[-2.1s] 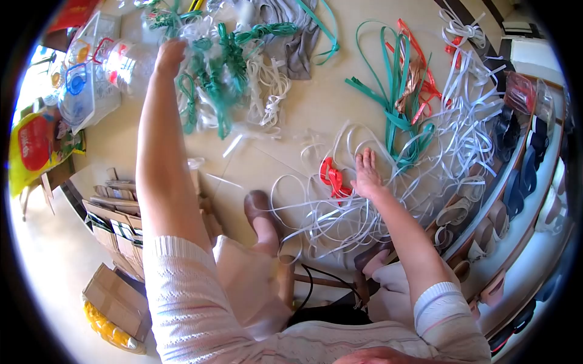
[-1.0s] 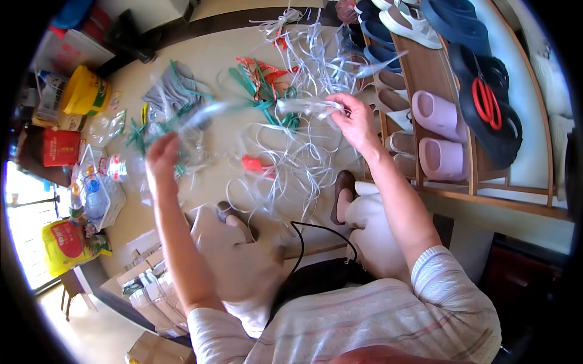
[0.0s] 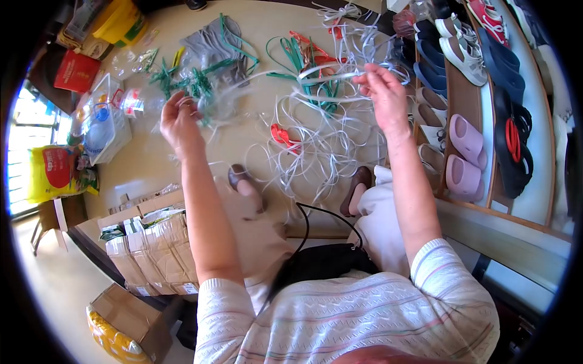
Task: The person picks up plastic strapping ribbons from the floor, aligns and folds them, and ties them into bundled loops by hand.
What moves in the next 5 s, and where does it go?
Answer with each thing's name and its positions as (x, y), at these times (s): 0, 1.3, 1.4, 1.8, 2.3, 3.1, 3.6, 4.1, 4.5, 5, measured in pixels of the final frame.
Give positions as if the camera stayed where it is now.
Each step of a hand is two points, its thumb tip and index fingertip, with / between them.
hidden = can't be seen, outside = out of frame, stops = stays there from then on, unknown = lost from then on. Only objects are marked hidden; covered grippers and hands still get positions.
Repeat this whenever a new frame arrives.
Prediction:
bunch of white plastic strapping ribbons: (319, 77) (375, 128) (373, 120) (325, 87) (350, 75) (355, 72) (366, 104) (347, 100) (287, 72) (273, 103)
left hand: (186, 103)/(183, 92) (219, 89)/(223, 84) (222, 88)/(225, 83) (285, 99)/(280, 69) (251, 81)/(254, 79) (279, 89)/(287, 86) (330, 147)/(339, 146) (275, 113)/(277, 110) (279, 93)/(285, 96) (259, 79)/(270, 73)
right hand: (370, 73)/(367, 66) (424, 81)/(419, 79) (418, 78)/(412, 76) (349, 99)/(341, 99) (379, 86)/(371, 88) (384, 86)/(373, 88) (416, 76)/(409, 77) (410, 78)/(405, 85) (420, 73)/(402, 73) (303, 141)/(299, 131)

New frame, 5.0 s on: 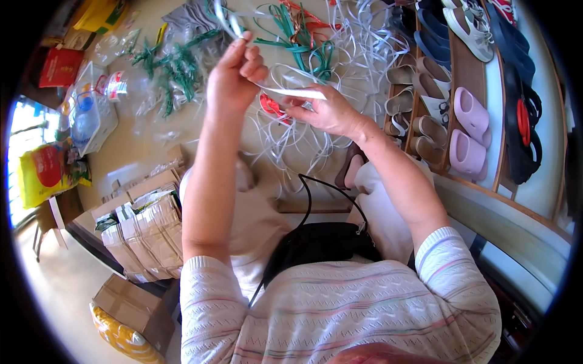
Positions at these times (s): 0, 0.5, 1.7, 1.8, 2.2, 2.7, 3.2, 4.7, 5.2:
bunch of white plastic strapping ribbons: (253, 68) (239, 60) (355, 110) (354, 126) (337, 111) (342, 42) (530, 169) (444, 293) (400, 352)
left hand: (236, 42)/(249, 34) (223, 46)/(234, 36) (246, 79)/(247, 57) (253, 80)/(255, 60) (262, 94)/(266, 75) (246, 88)/(240, 66) (307, 167)/(290, 129) (300, 322)/(314, 323) (376, 334)/(382, 323)
right hand: (290, 109)/(286, 98) (281, 95)/(278, 89) (349, 103)/(346, 109) (348, 110)/(345, 115) (334, 105)/(333, 107) (368, 38)/(356, 51) unknown

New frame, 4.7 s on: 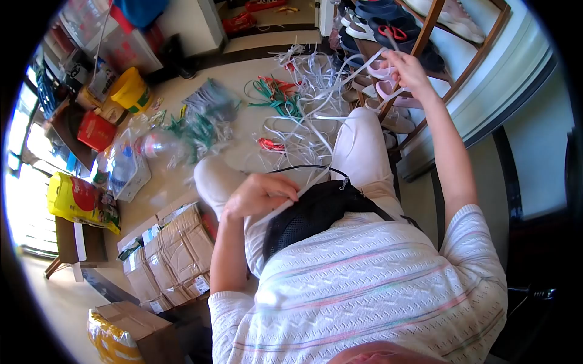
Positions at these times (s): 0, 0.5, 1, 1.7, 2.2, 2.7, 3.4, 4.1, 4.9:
bunch of white plastic strapping ribbons: (351, 82) (301, 72) (312, 78) (366, 68) (288, 20) (245, 42) (275, 45) (329, 70) (296, 85)
left hand: (284, 203)/(296, 196) (301, 100)/(310, 103) (314, 113)/(322, 118) (370, 120)/(369, 104) (240, 8)/(255, 16) outside outside (330, 80)/(339, 94) (255, 50)/(274, 52)
right hand: (387, 51)/(382, 61) (318, 59)/(299, 57) (334, 64)/(313, 42) (367, 29)/(363, 64) (415, 21)/(400, 37) (342, 32)/(328, 37) (283, 56)/(279, 88) (353, 7)/(345, 32) (292, 101)/(281, 93)

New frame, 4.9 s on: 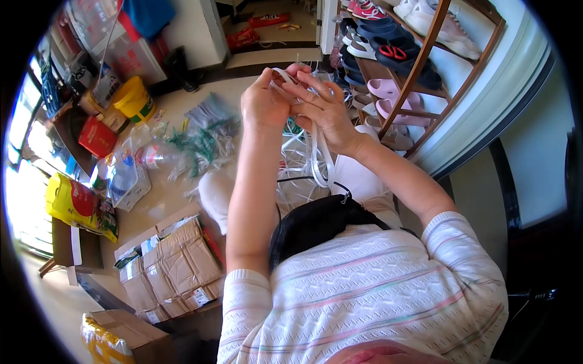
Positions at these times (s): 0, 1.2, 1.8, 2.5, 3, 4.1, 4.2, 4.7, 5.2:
bunch of white plastic strapping ribbons: (305, 105) (319, 86) (289, 55) (214, 70) (357, 125) (361, 70) (361, 69) (327, 123) (331, 75)
left hand: (267, 69)/(284, 71) (256, 2)/outside (247, 83)/(247, 77) (127, 149)/(123, 143) (197, 202)/(193, 198) (325, 114)/(325, 108) (329, 121)/(328, 114) (292, 111)/(289, 106) (328, 115)/(339, 118)
right hand: (300, 119)/(291, 112) (329, 28)/(319, 55) outside outside (438, 4)/(440, 23) (357, 43)/(357, 54) (358, 41)/(357, 52) (348, 125)/(352, 125) (356, 73)/(354, 86)

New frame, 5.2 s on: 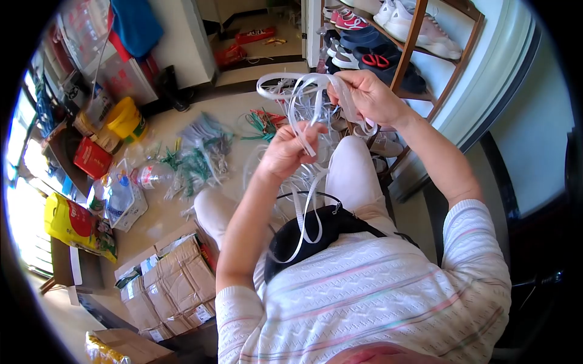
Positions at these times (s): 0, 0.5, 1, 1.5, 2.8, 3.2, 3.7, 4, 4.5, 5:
bunch of white plastic strapping ribbons: (312, 91) (305, 150) (310, 77) (319, 141) (310, 110) (307, 82) (308, 89) (321, 129) (310, 87) (306, 105)
left hand: (312, 129)/(323, 132) (285, 131)/(283, 127) (290, 125)/(295, 123) (295, 130)/(292, 124) (316, 136)/(316, 130) (333, 132)/(335, 129) (330, 125)/(334, 128) (321, 133)/(311, 129) (337, 147)/(340, 142) (320, 133)/(328, 132)
right hand: (334, 88)/(333, 100) (330, 144)/(323, 144) (357, 83)/(333, 94) (347, 133)/(344, 129) (327, 110)/(334, 106) (324, 84)/(320, 93) (326, 95)/(321, 99) (323, 133)/(326, 126) (325, 89)/(330, 91) (330, 110)/(321, 118)

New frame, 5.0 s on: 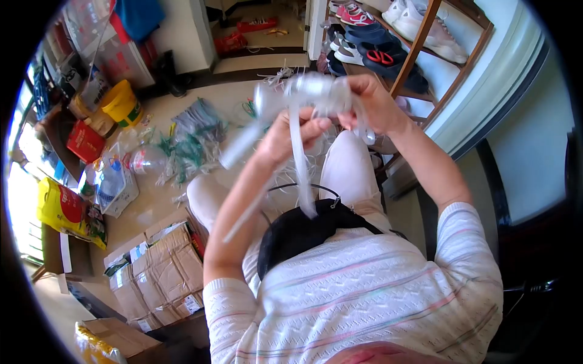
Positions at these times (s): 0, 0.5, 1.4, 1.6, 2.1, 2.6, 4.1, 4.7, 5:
bunch of white plastic strapping ribbons: (314, 94) (314, 158) (294, 101) (300, 97) (321, 103) (330, 96) (327, 96) (325, 101) (323, 102)
left hand: (326, 123)/(332, 123) (315, 125)/(315, 127) (301, 110)/(310, 126) (306, 111)/(307, 129) (324, 125)/(321, 131) (286, 116)/(316, 122) (313, 129)/(314, 136) (294, 135)/(295, 136) (303, 130)/(303, 139)
right hand: (340, 101)/(329, 107) (323, 154)/(316, 150) (313, 110)/(311, 101) (320, 105)/(315, 103) (315, 120)/(316, 109) (330, 100)/(318, 106) (331, 99)/(311, 102) (335, 92)/(309, 97) (335, 94)/(309, 95)

